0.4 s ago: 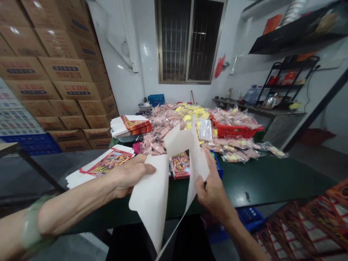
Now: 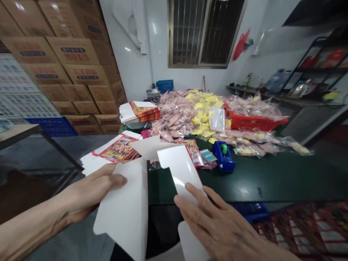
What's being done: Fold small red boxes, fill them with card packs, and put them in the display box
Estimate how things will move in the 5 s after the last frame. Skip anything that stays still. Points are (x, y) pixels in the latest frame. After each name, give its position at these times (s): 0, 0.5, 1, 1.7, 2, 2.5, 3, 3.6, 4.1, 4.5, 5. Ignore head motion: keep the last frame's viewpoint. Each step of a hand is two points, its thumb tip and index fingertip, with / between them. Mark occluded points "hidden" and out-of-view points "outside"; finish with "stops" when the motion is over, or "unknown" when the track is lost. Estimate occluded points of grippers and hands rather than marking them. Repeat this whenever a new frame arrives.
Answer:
red and white display box: (158, 199) (158, 202) (159, 216) (151, 228) (159, 223) (171, 218) (176, 215) (177, 213) (177, 215) (177, 217) (188, 205)
left hand: (130, 179)/(135, 172) (131, 190)/(133, 169) (129, 201)/(140, 173) (131, 200)/(147, 175) (132, 193)/(145, 176) (172, 154)/(172, 156) (179, 184)/(195, 172) (180, 176)/(195, 173) (182, 183)/(193, 177) (184, 183)/(193, 180) (181, 157)/(185, 148)
right hand: (203, 226)/(180, 217) (187, 229)/(178, 212) (191, 218)/(190, 183) (173, 260)/(163, 217) outside/(172, 222) (192, 238)/(181, 226) (199, 233)/(188, 227) (200, 232)/(190, 226) (202, 231)/(193, 225) (198, 198)/(199, 175) (204, 185)/(201, 180)

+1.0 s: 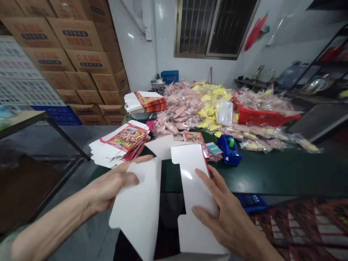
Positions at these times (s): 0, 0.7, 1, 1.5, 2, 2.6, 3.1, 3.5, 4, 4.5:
red and white display box: (169, 199) (161, 210) (167, 206) (178, 203) (182, 200) (185, 199) (183, 201) (183, 203) (194, 192) (187, 187)
left hand: (140, 183)/(148, 160) (142, 183)/(155, 161) (141, 178)/(152, 163) (180, 143)/(180, 145) (186, 172)/(201, 162) (189, 164)/(201, 163) (189, 172)/(199, 167) (190, 172)/(199, 169) (189, 146)/(193, 138) (158, 166)/(159, 157)
right hand: (199, 203)/(199, 170) (182, 239)/(172, 200) (201, 250)/(181, 205) (198, 221)/(188, 210) (205, 217)/(194, 211) (206, 217)/(196, 210) (208, 216)/(199, 210) (206, 185)/(207, 164) (211, 174)/(207, 169) (210, 193)/(210, 188)

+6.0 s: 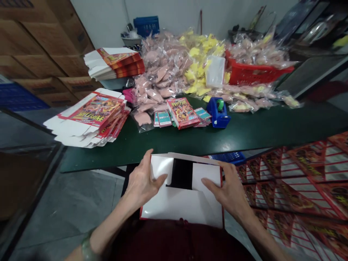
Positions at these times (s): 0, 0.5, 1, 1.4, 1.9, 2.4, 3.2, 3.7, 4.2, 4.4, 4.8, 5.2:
small red printed box: (183, 112) (183, 112) (183, 112) (183, 112) (183, 112) (183, 112) (183, 112) (183, 112) (182, 110) (177, 107) (238, 112) (313, 99)
red and white display box: (182, 188) (184, 191) (181, 191) (179, 191) (181, 195) (185, 204) (298, 110) (269, 119) (282, 112) stops
left hand: (165, 174)/(153, 152) (166, 165)/(165, 165) (164, 169)/(171, 165) (160, 166)/(168, 162) (167, 169)/(170, 165) (173, 183)/(180, 172) (198, 137)/(208, 123) (171, 142)/(173, 131) (179, 114)/(177, 125) (184, 115)/(179, 124) (213, 125)/(214, 122) (268, 152)/(278, 139)
right hand: (206, 177)/(214, 164) (213, 169)/(210, 167) (212, 175)/(199, 173) (211, 182)/(195, 171) (188, 175)/(191, 167) (204, 196)/(195, 179) (298, 141)/(284, 139) (266, 143)/(264, 133) (217, 115)/(216, 109) (187, 115)/(189, 109) (262, 112)/(254, 93) outside/(345, 89)

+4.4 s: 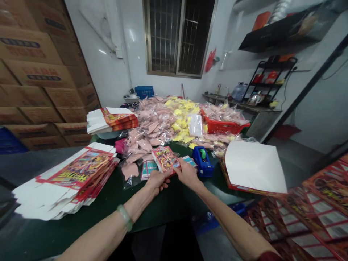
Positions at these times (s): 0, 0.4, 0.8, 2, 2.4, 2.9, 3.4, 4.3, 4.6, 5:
small red printed box: (166, 159) (216, 171) (272, 153) hidden hidden hidden (251, 155) stops
red and white display box: (253, 168) (253, 168) (255, 164) (242, 165) stops
small red printed box: (73, 170) (73, 170) (73, 170) (73, 170) (67, 179) (64, 208) (146, 181) (151, 183) (156, 184) (158, 186)
left hand: (173, 168)/(168, 177) (199, 182)/(200, 177) (259, 209)/(262, 192) (131, 176)/(136, 169) (82, 185)/(72, 174) (86, 200)/(87, 179) (150, 185)/(147, 179) (136, 174)/(143, 174) (148, 175)/(145, 176) (147, 179)/(150, 179)
right hand: (176, 167)/(177, 160) (235, 174)/(224, 156) (295, 154)/(289, 147) (205, 149)/(206, 142) (89, 162)/(93, 154) (70, 182)/(79, 187) (165, 174)/(172, 165) (171, 171)/(166, 172) (175, 171)/(172, 168) (177, 176)/(176, 176)

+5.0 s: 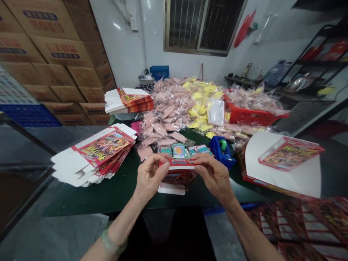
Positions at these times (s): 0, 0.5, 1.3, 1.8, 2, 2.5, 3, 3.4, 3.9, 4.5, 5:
small red printed box: (177, 175) (178, 177) (158, 171) (160, 172) (157, 171) (150, 170) (149, 169) (147, 171) (152, 171) (135, 187) (126, 198)
left hand: (165, 165)/(167, 165) (169, 171)/(178, 167) (152, 177)/(153, 170) (156, 177)/(155, 170) (156, 176)/(154, 169) (155, 176)/(154, 168) (156, 175)/(153, 168) (155, 175)/(153, 168) (156, 175)/(153, 166) (157, 179)/(151, 167) (157, 183)/(150, 170)
right hand: (197, 166)/(195, 166) (198, 170)/(190, 165) (199, 136)/(199, 138) (235, 155)/(232, 155) (227, 155)/(230, 159) (214, 156)/(220, 154) (220, 148)/(220, 151) (223, 146)/(222, 147) (218, 157)/(217, 160) (163, 178)/(164, 187) (159, 180)/(163, 188)

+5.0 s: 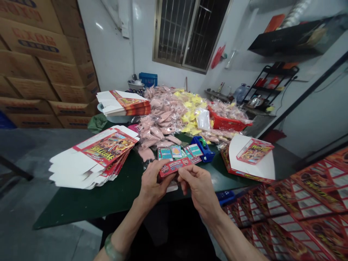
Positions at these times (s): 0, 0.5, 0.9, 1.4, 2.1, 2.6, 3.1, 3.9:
small red printed box: (175, 171) (174, 170) (172, 169) (174, 163) (167, 171) (177, 170) (172, 177) (142, 189)
pink toy in clear bag: hidden hidden hidden hidden (171, 134) (208, 130) (174, 153) hidden
left hand: (174, 173)/(169, 162) (171, 172)/(178, 164) (170, 164)/(172, 159) (160, 174)/(145, 155) (169, 179)/(165, 174) (180, 177)/(176, 169) (174, 177)/(168, 170) (149, 194)/(142, 191)
right hand: (179, 168)/(181, 176) (177, 167)/(180, 178) (171, 180)/(175, 185) (178, 166)/(174, 166) (171, 134)/(173, 134) (214, 130)/(210, 128) (196, 155)/(195, 133) (195, 145)/(192, 145)

